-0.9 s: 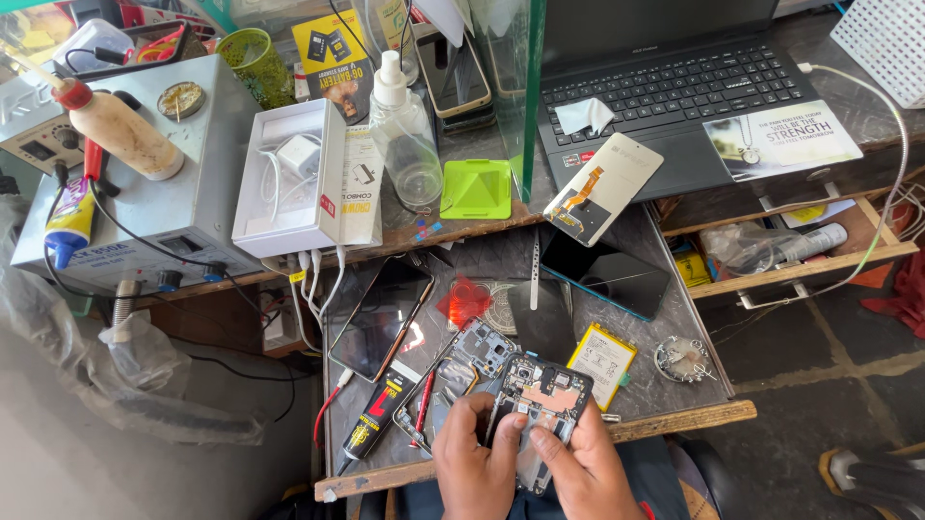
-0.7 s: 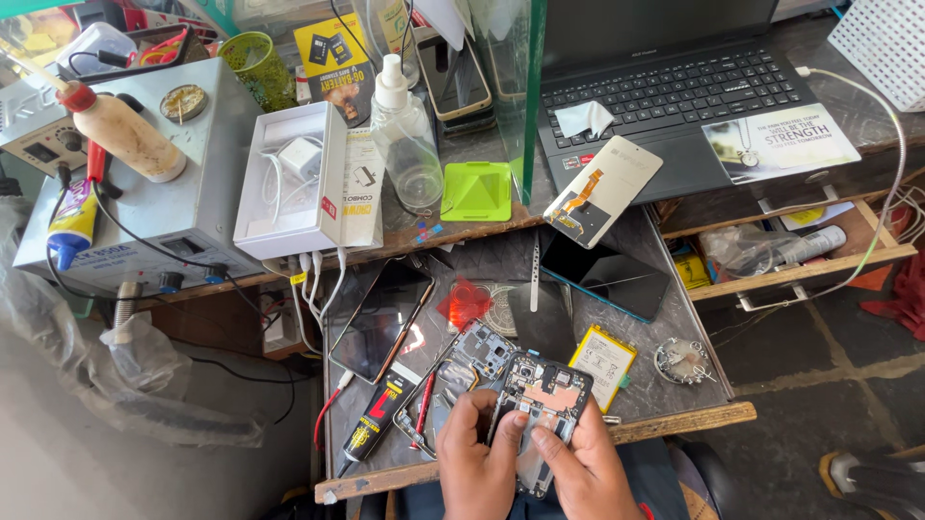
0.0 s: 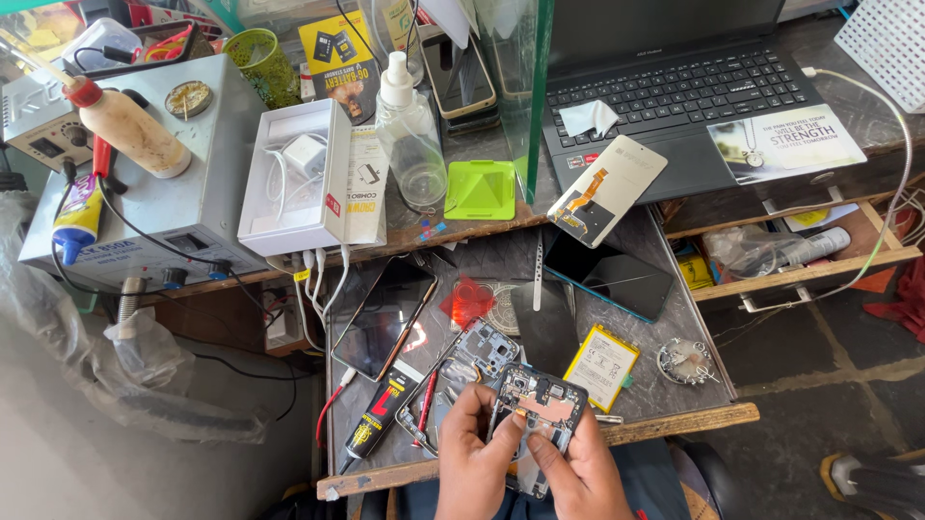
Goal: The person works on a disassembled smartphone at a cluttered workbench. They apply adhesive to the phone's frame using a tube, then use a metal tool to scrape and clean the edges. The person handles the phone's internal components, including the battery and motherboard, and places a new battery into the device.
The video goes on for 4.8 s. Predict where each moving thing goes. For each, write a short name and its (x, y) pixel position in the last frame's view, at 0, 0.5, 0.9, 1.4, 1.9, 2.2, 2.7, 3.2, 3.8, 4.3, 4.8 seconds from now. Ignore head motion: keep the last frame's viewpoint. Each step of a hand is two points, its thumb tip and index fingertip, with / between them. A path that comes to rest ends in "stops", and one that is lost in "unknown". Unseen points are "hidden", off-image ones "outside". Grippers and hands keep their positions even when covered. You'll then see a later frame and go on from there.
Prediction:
opened smartphone with exposed motherboard: (532, 426) (544, 396) (542, 400) (545, 403) (553, 402) (552, 406) (554, 404) (635, 379) (741, 380) (741, 378) (732, 372)
yellow-edged phone battery: (600, 365) (600, 365) (600, 365) (600, 365) (600, 365) (600, 365) (600, 365) (600, 365) (600, 365) (646, 350) (608, 337)
left hand: (519, 415)/(505, 419) (558, 466)/(519, 429) (517, 449)/(509, 447) (515, 425)/(501, 421) (528, 432)/(502, 416) (508, 421)/(495, 425) (493, 425)/(495, 412) (523, 431)/(517, 406) (624, 388)/(598, 336) (632, 394)/(630, 373) (570, 341)/(563, 336)
right hand: (534, 439)/(540, 391) (551, 405)/(555, 349) (560, 397)/(553, 349) (554, 408)/(557, 359) (560, 413)/(564, 367) (558, 418)/(565, 373) (566, 404)/(562, 355) (654, 379)/(655, 333) (762, 385)/(767, 347) (760, 383)/(766, 341) (752, 378)/(759, 336)

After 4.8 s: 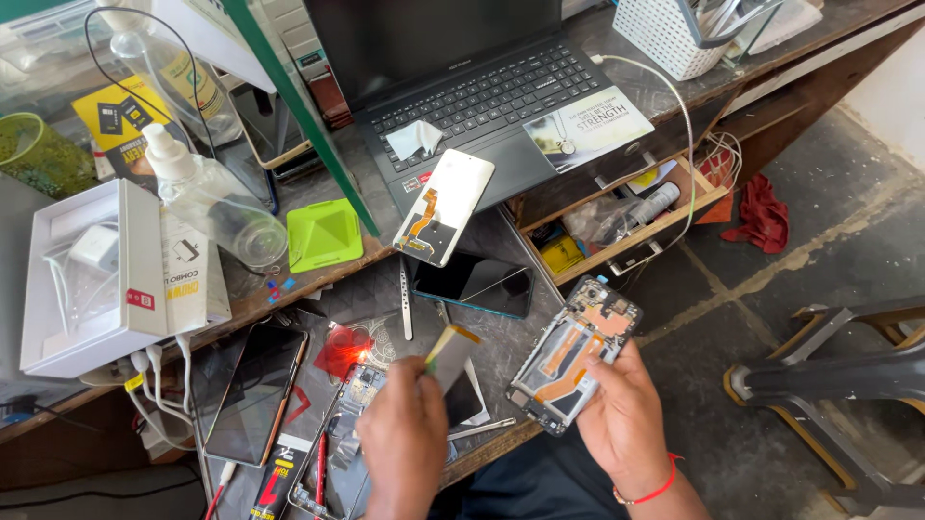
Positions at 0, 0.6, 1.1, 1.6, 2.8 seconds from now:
opened smartphone with exposed motherboard: (574, 354) (520, 369) (521, 365) (520, 364) (505, 376)
yellow-edged phone battery: (448, 360) (498, 390) (499, 388) (490, 386) (488, 394)
left hand: (426, 369)/(419, 367) (491, 413)/(485, 418) (514, 443)/(512, 414) (515, 448)/(515, 417) (508, 432)/(484, 385)
right hand: (589, 355)/(588, 314) (528, 383)/(536, 339) (528, 386)/(543, 339) (527, 378)/(533, 343) (522, 411)/(506, 346)

